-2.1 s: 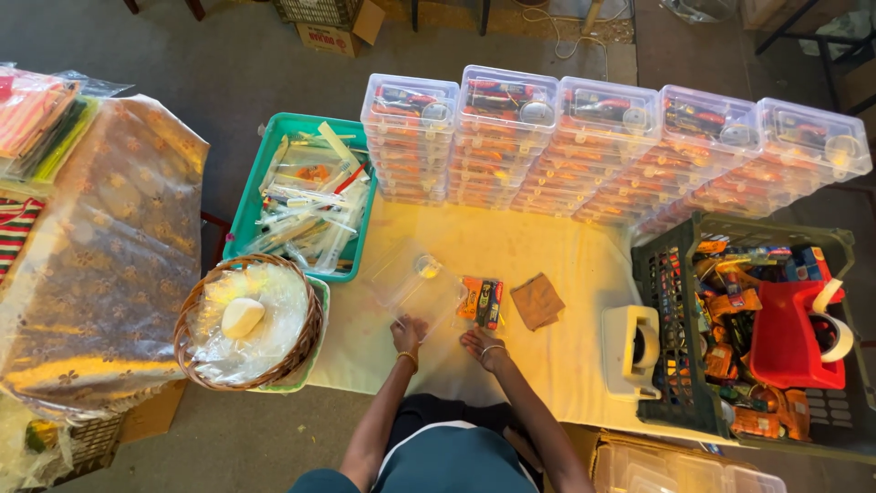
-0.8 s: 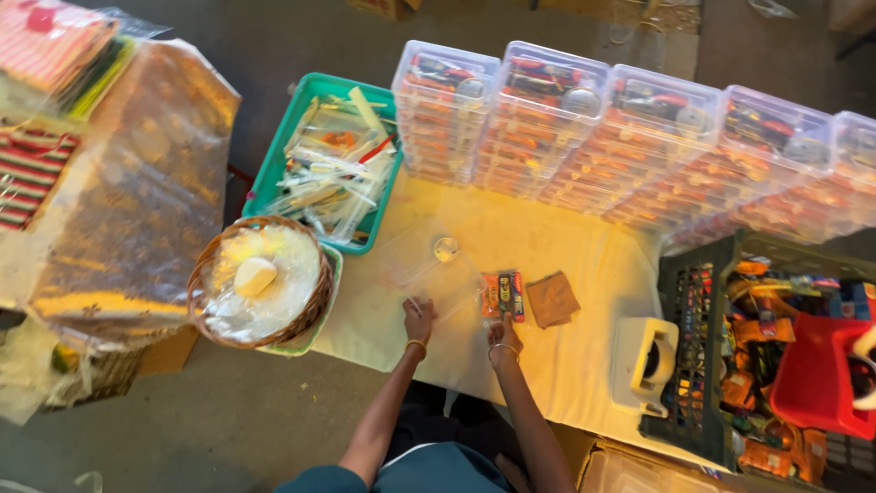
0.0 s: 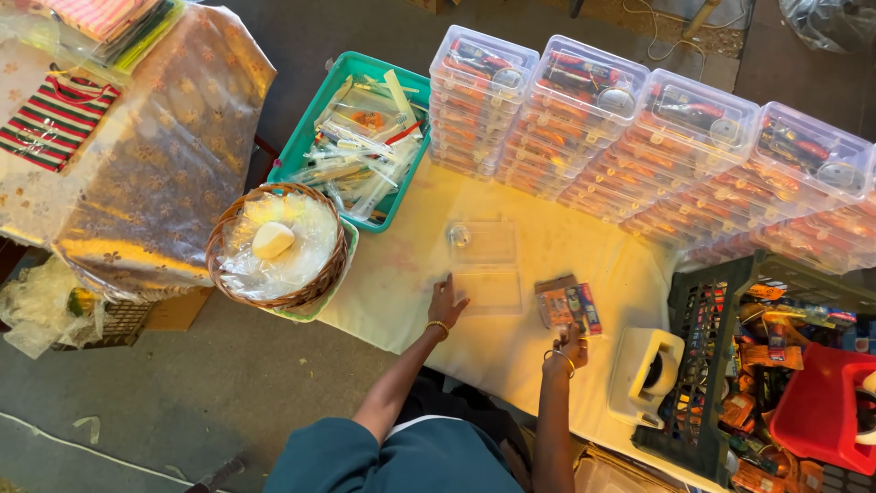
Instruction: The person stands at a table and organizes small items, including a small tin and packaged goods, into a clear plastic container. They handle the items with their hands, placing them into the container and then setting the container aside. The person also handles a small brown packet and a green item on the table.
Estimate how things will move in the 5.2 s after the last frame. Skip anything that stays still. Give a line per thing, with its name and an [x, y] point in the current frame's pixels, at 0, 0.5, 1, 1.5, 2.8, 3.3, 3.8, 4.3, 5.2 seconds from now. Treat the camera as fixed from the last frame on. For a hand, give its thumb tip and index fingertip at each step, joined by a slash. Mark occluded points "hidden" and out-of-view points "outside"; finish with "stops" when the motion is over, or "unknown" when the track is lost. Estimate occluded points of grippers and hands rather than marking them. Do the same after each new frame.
clear plastic container with hinged lid: [486, 274] [504, 274] [504, 274] [504, 274] [503, 272] [501, 274] [501, 278] [505, 279] [507, 274]
small round silver tin: [458, 234] [458, 234] [458, 234] [458, 234] [458, 234] [458, 234] [458, 234] [458, 234] [478, 221]
bunch of orange, green and red packets: [569, 308] [564, 282] [510, 279] [501, 289] [498, 292] [493, 294] [496, 295] [501, 294] [510, 276]
left hand: [468, 299]/[449, 270] [467, 293]/[460, 265] [433, 252]/[396, 234] [481, 292]/[489, 265] [481, 300]/[492, 279] [481, 291]/[492, 278] [481, 322]/[480, 310] [485, 318]/[479, 309] [469, 250]/[482, 225]
right hand: [578, 322]/[576, 333] [573, 303]/[574, 313] [536, 285]/[533, 283] [518, 285]/[513, 290] [505, 305]/[506, 277] [497, 300]/[502, 280] [487, 317]/[500, 316] [502, 325]/[511, 322] [502, 332]/[510, 315]

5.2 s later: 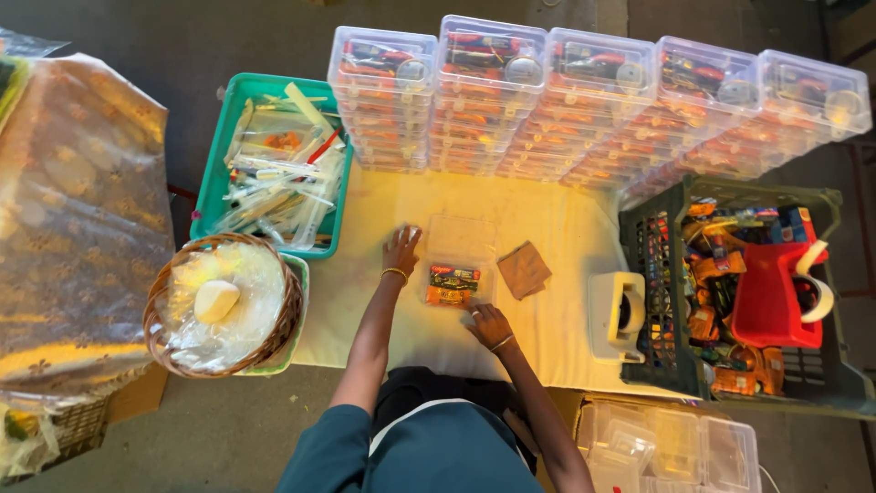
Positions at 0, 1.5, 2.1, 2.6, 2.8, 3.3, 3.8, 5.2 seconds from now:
clear plastic container with hinged lid: [458, 268] [453, 265] [455, 273] [461, 271] [462, 272] [457, 273] [457, 273] [398, 218]
small round silver tin: [409, 233] [473, 290] [476, 288] [477, 286] [477, 286] [477, 286] [477, 286] [425, 225]
bunch of orange, green and red packets: [453, 285] [453, 285] [453, 285] [453, 285] [453, 285] [453, 285] [453, 285] [391, 219]
left hand: [416, 254]/[421, 227] [460, 313]/[481, 298] [468, 308]/[486, 294] [475, 307]/[486, 296] [447, 284]/[435, 260] [434, 290]/[418, 277] [435, 291]/[420, 280] [362, 250]/[361, 244]
right hand: [469, 327]/[472, 308] [476, 251]/[493, 242] [523, 252]/[503, 247] [499, 264]/[501, 258] [491, 279]/[498, 270] [486, 289]/[494, 292] [488, 289]/[493, 293] [482, 288]/[479, 292]

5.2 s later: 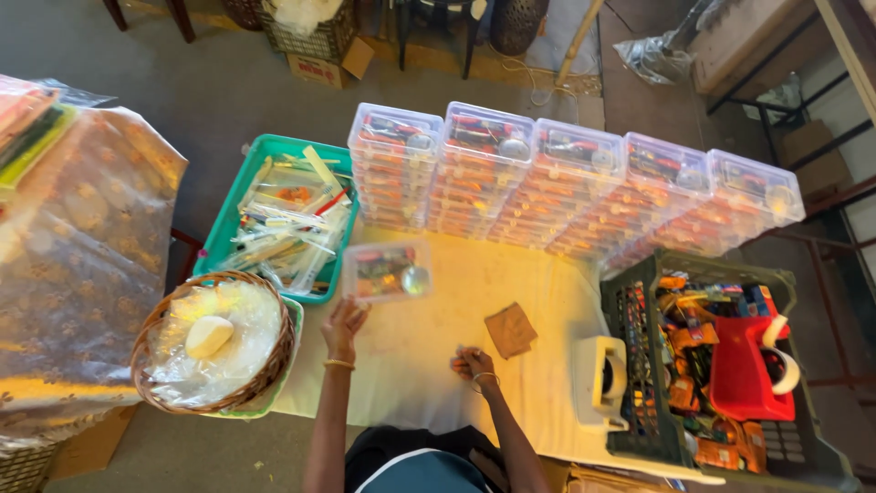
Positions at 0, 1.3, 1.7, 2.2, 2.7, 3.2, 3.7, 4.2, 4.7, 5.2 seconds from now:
clear plastic container with hinged lid: [387, 271] [402, 113] [388, 93] stops
small round silver tin: [413, 279] [428, 128] [415, 108] stops
bunch of orange, green and red packets: [382, 271] [396, 111] [383, 93] stops
red and blue tube pack: hidden hidden hidden hidden hidden hidden hidden hidden [648, 286] [673, 277]
left hand: [350, 299]/[350, 294] [357, 119]/[353, 120] [357, 135]/[341, 125] [424, 306]/[398, 287] [444, 347]/[428, 321] [451, 352]/[440, 322] [450, 358]/[444, 327] [449, 359]/[443, 327] [462, 371]/[438, 323] [465, 374]/[434, 328]
right hand: [464, 346]/[460, 350] [467, 346]/[462, 353] [465, 347]/[459, 353] [460, 354]/[454, 358] [498, 370]/[502, 364] [661, 311]/[683, 307] [695, 273]/[714, 275] [658, 306]/[660, 303] [642, 299]/[664, 279] [658, 291]/[686, 275]

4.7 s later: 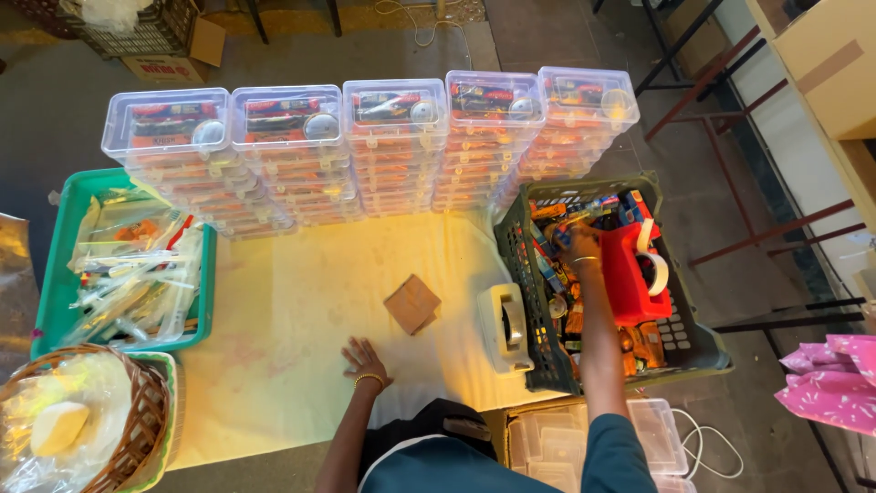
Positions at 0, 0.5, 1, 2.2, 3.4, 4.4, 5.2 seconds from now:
orange packet: hidden hidden [395, 297] [371, 322] [341, 312] stops
red and blue tube pack: [564, 238] [579, 225] [404, 290] [378, 307] stops
small round dark tin: hidden hidden hidden [359, 327] [362, 336] [347, 340] [370, 336]
left hand: [397, 377]/[361, 336] [401, 379]/[360, 341] [388, 294]/[401, 297] [373, 339]/[357, 312] [369, 352]/[359, 323] [357, 350]/[346, 326] [377, 349]/[371, 323]
right hand: [558, 255]/[574, 230] [566, 247]/[589, 224] [400, 315]/[403, 285] [575, 286]/[574, 276] [566, 277]/[576, 271] [563, 287]/[583, 289] [563, 286]/[584, 284]

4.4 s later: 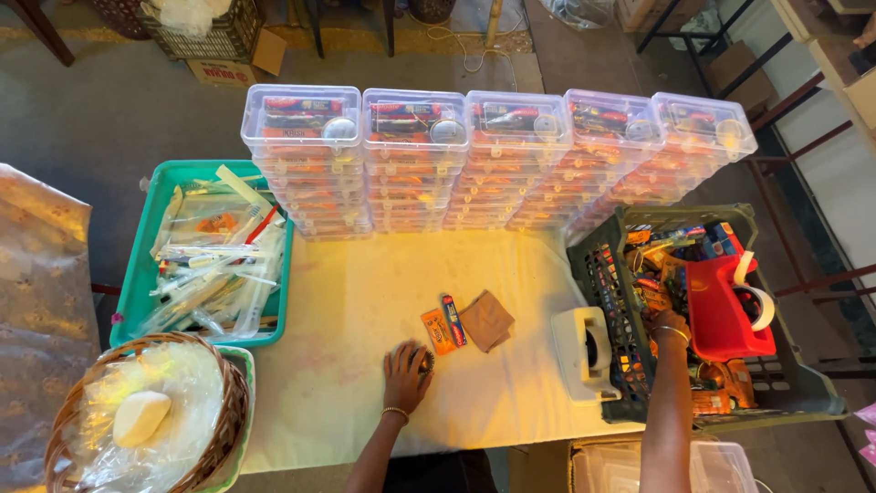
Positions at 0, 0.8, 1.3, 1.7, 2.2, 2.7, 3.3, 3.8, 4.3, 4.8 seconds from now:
small brown cloth: [486, 320] [486, 320] [486, 320] [486, 320] [500, 331] [455, 338] [427, 327] [458, 332] [430, 336] [428, 332]
small round dark tin: [423, 360] [444, 357] [439, 346] [421, 337] [453, 335] [438, 338] [443, 337] [448, 335] [422, 331] [414, 327]
dark green tube pack: hidden hidden [682, 299] [486, 331] [484, 318] stops
left hand: [432, 371]/[423, 345] [451, 372]/[446, 343] [446, 356]/[440, 330] [436, 337]/[417, 323] [462, 333]/[450, 323] [436, 332]/[445, 321] [421, 317]/[428, 311] [453, 344]/[445, 319] [424, 328]/[431, 322] [419, 324]/[425, 317]
right hand: [638, 317]/[658, 321] [642, 317]/[664, 316] [676, 287]/[689, 286] [499, 324]/[504, 319] [488, 348]/[496, 337] [451, 340]/[460, 332] [441, 310]/[428, 301] [456, 310]/[439, 308] [435, 317]/[424, 310] [435, 319]/[430, 307]

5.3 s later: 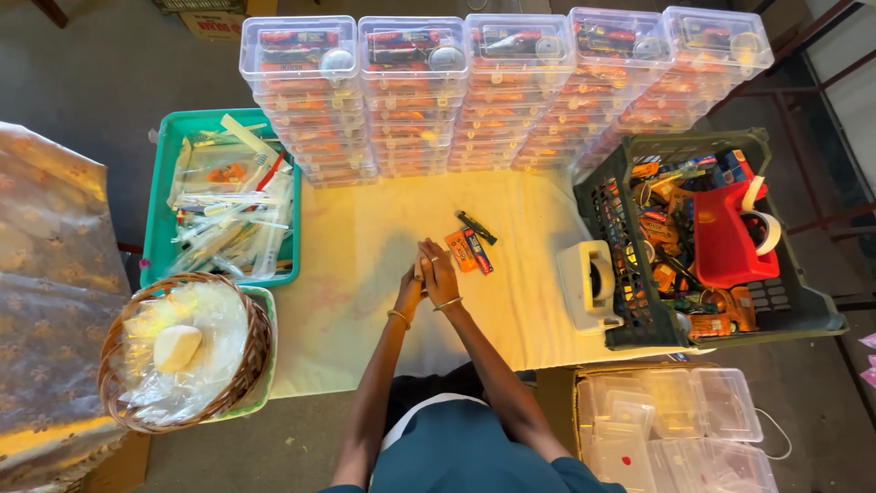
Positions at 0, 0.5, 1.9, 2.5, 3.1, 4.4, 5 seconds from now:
right hand: [428, 256]/[425, 241] [430, 251]/[422, 242] [431, 253]/[431, 237] [422, 259]/[424, 239] [448, 248]/[434, 246] [424, 257]/[412, 254] [442, 252]/[430, 243]

